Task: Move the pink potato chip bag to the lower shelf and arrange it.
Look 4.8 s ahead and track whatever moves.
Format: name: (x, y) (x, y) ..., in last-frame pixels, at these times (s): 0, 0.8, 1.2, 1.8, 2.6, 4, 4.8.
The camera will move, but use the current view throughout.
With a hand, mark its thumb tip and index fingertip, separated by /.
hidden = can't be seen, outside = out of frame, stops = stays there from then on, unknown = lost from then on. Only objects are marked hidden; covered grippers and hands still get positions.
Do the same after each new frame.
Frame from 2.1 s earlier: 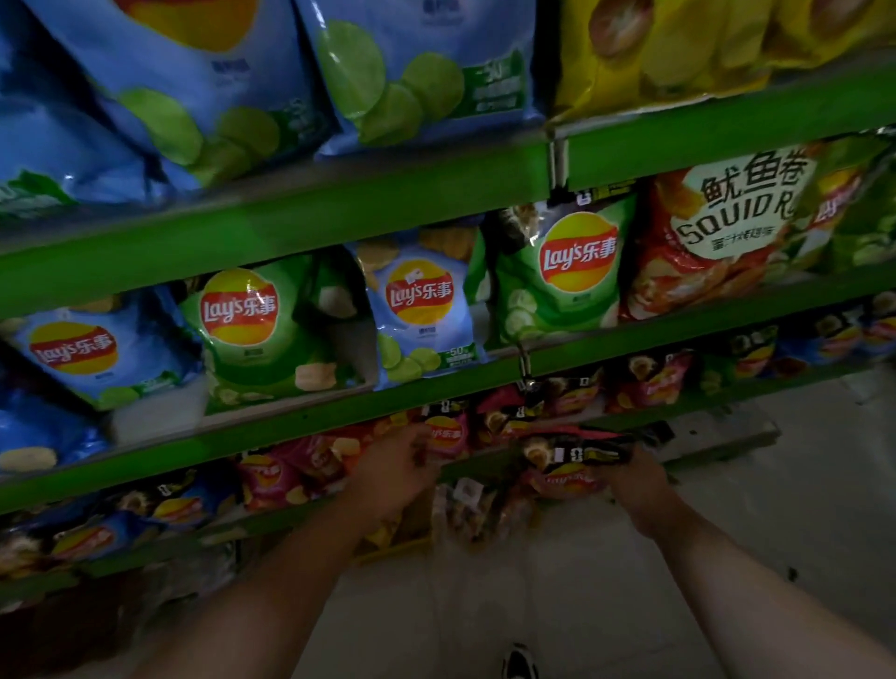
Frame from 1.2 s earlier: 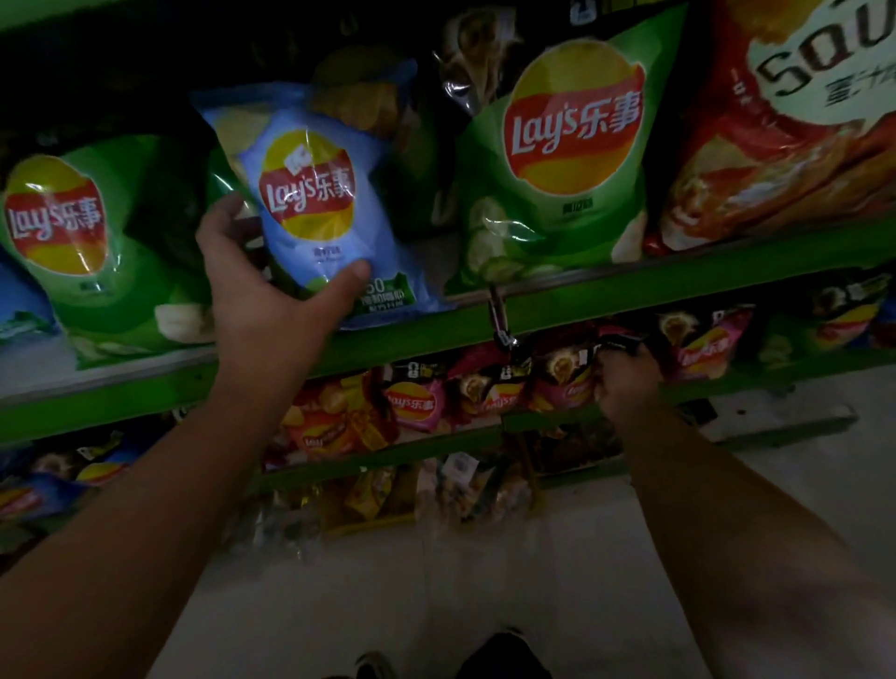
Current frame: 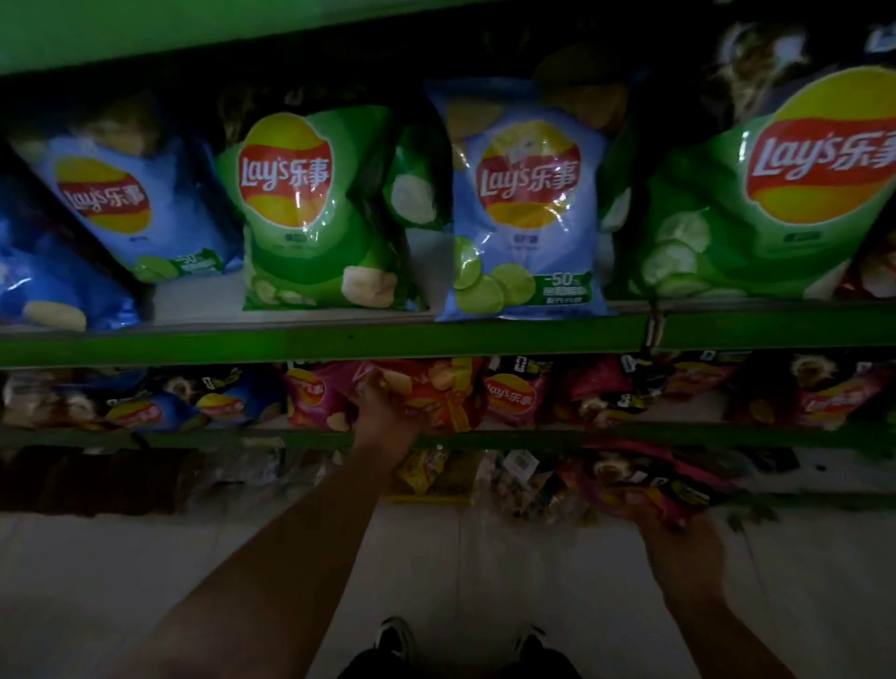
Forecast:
small pink Lay's chip bag: (647, 479) (533, 438) (460, 438) (427, 397) hidden (116, 454) hidden
red Lay's chip bag: (427, 392) (308, 463) (274, 466) (279, 450) (244, 377) (318, 290) (175, 259)
large blue Lay's bag with black top: (49, 273) (49, 273) (49, 273) (49, 273) (49, 273) outside outside
left hand: (434, 415)/(396, 384) (261, 472)/(233, 447) (217, 473)/(185, 453) (188, 456)/(155, 422) outside outside outside
right hand: (629, 492)/(643, 497) (511, 447)/(542, 436) (448, 445)/(480, 441) (428, 394)/(461, 391) (21, 417)/(67, 302) outside/(112, 241) outside/(6, 239)

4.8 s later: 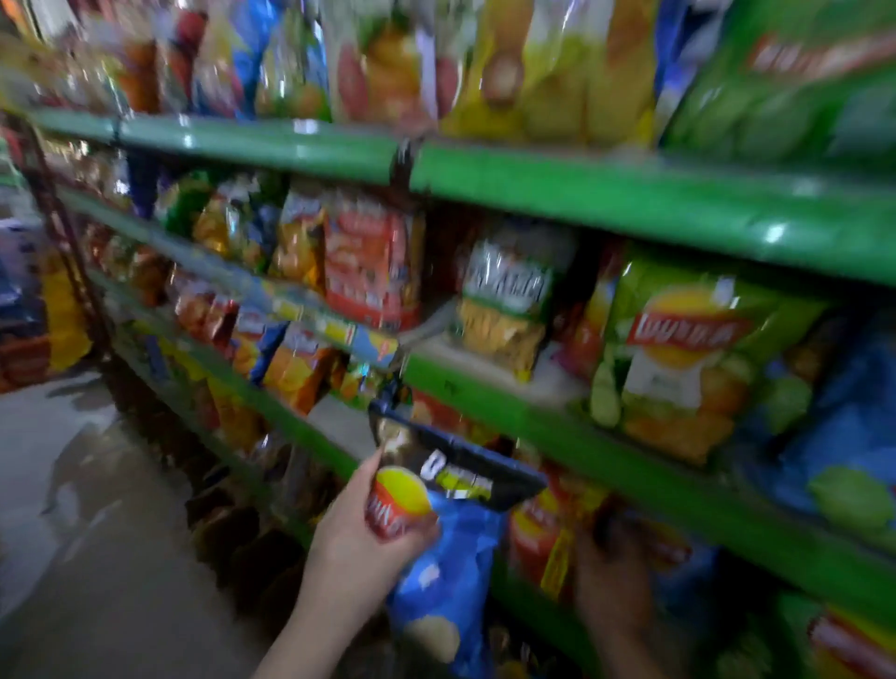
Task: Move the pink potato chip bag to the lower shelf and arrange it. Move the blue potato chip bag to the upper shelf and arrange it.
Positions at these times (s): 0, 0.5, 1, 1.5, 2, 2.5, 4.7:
large blue Lay's bag with black top: (445, 539) (582, 348) (797, 113) (895, 20) outside (585, 59) (554, 63)
large yellow Lay's chip bag: (560, 70) (560, 70) (560, 70) (544, 29) outside outside (832, 53)
large green Lay's share-size bag: (798, 84) (798, 84) (798, 84) (798, 84) (798, 84) (798, 84) outside
left hand: (443, 530)/(401, 449) (578, 289)/(492, 196) outside (557, 22)/outside outside outside outside
right hand: (562, 539)/(590, 544) (583, 389)/(644, 251) outside outside outside outside unknown

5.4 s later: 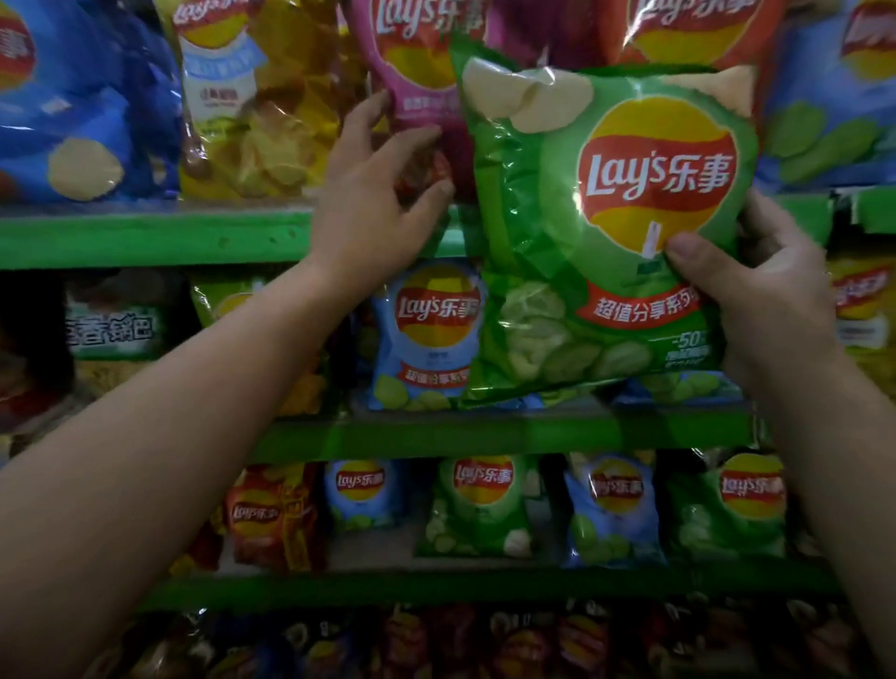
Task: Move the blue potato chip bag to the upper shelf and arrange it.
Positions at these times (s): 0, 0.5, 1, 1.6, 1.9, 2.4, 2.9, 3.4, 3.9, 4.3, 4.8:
large green Lay's share-size bag: (609, 224) (792, 285) outside outside (824, 664) (781, 593) (606, 492) (615, 496) stops
light blue lime Lay's bag: (613, 507) (613, 507) (613, 507) (635, 498) (621, 496) (606, 545) (437, 549) (332, 596) (365, 508) stops
left hand: (447, 182)/(429, 132) (479, 268)/(464, 199) (620, 366)/(608, 342) (645, 524)/(591, 482) (641, 514)/(546, 487) (622, 568)/(556, 520) (442, 582)/(393, 530) (343, 632)/(285, 583) (373, 524)/(340, 488) (379, 534)/(346, 498) (371, 521)/(335, 476)
right hand: (674, 224)/(694, 178) (854, 318)/(876, 270) outside outside outside/(882, 639) (803, 623)/(833, 575) (614, 492)/(641, 457) (621, 504)/(644, 471) (482, 522)/(512, 493) (527, 512)/(530, 501) (532, 506)/(539, 500)

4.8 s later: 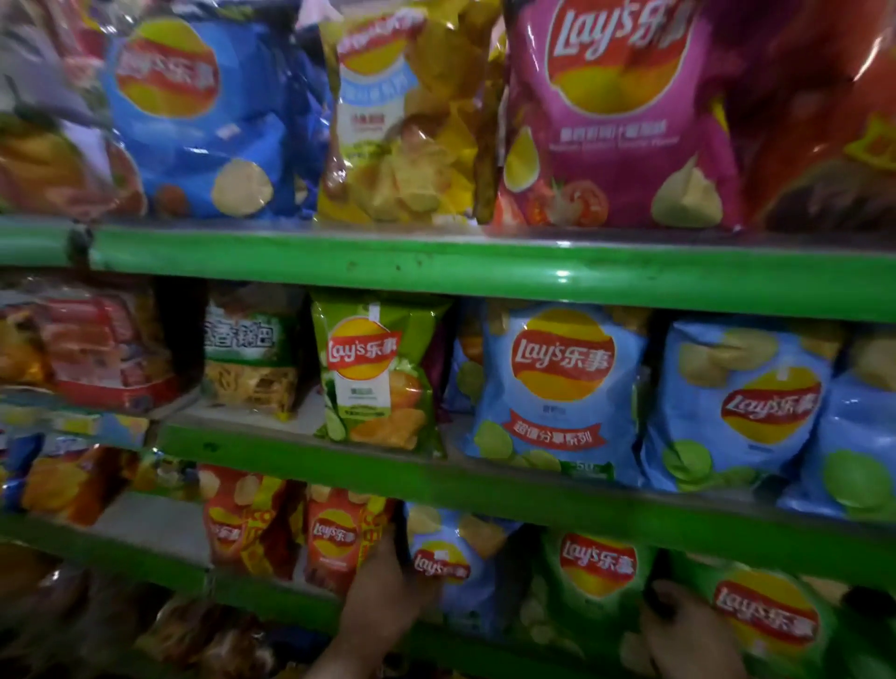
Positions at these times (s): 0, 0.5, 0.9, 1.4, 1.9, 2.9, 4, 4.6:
olive green cucumber Lay's bag: (375, 371) (377, 372) (363, 372) (549, 474) outside outside outside outside
left hand: (451, 579)/(418, 516) (372, 376)/(293, 335) (368, 389)/(320, 345) (504, 467)/(489, 418) outside/(873, 606) outside outside outside
right hand: (641, 606)/(649, 598) (565, 580)/(567, 575) (515, 498)/(510, 488) (572, 477)/(632, 396) outside outside outside outside

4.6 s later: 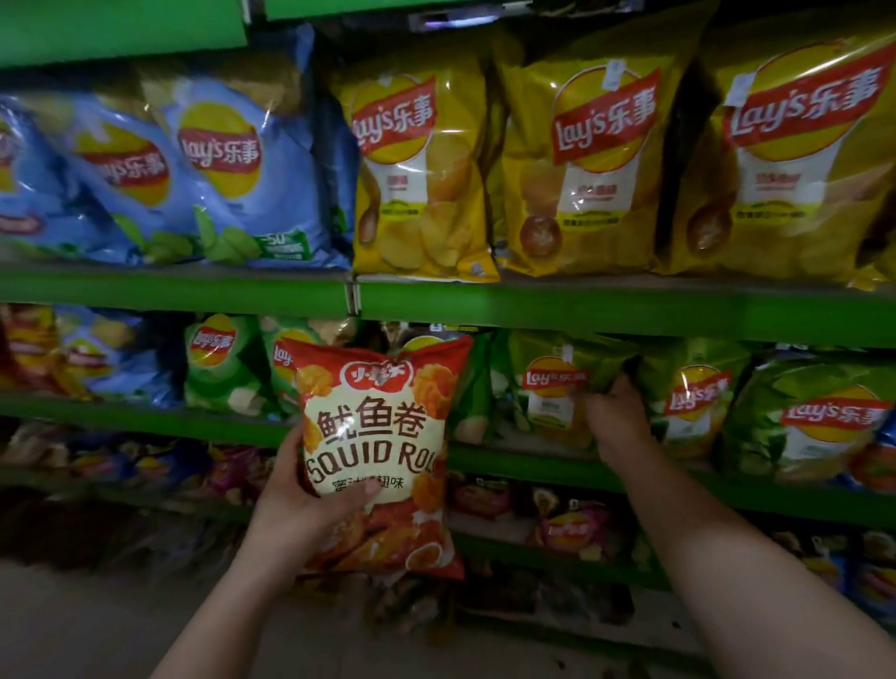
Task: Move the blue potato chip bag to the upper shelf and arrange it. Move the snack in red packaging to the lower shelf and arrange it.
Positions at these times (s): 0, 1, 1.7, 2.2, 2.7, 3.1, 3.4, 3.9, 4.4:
red squid roll snack bag: (375, 455) (201, 504) outside outside outside outside outside outside (3, 431)
small blue Lay's bag with black top: hidden (89, 459) (89, 459) (42, 462) outside outside outside (20, 493) (34, 487)
left hand: (377, 489)/(315, 418) (259, 554)/(195, 489) (55, 551)/(54, 497) (66, 461)/(60, 429) outside outside outside (4, 499)/(1, 492) (13, 493)/(15, 481)
right hand: (563, 379)/(585, 357) (397, 438)/(405, 421) (84, 516)/(135, 472) (90, 511)/(128, 477) (71, 511)/(109, 478) (45, 464)/(94, 437) (60, 454)/(110, 431) (81, 462)/(120, 443) (73, 465)/(114, 447)

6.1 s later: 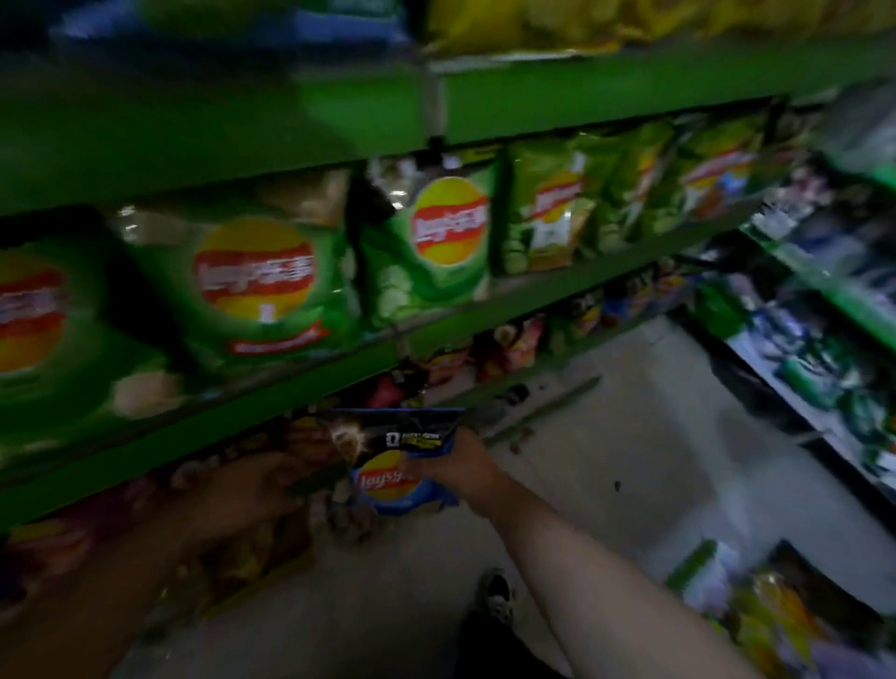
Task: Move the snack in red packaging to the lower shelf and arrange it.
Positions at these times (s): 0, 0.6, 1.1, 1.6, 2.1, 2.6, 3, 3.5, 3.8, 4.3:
small blue Lay's bag with black top: (395, 459) (576, 416) (634, 395) (649, 359) (646, 361) (638, 361) (597, 357) (526, 334) stops
small pink Lay's chip bag: (511, 346) (511, 346) (511, 346) (511, 346) (509, 343) (528, 366) (462, 370) (453, 374) stops
left hand: (293, 500)/(302, 468) (516, 430)/(500, 398) (539, 363)/(510, 357) (541, 345)/(499, 318) (536, 339)/(486, 337) (539, 359)/(521, 347) (468, 361)/(447, 353) (452, 375)/(435, 374) (457, 372)/(440, 369) (447, 369)/(429, 361)
right hand: (401, 466)/(404, 437) (572, 419)/(563, 396) (629, 403)/(623, 383) (649, 366)/(632, 348) (646, 368)/(632, 351) (634, 366)/(622, 352) (598, 362)/(587, 346) (531, 337)/(528, 317) (538, 351)/(552, 332) (451, 373)/(459, 346)

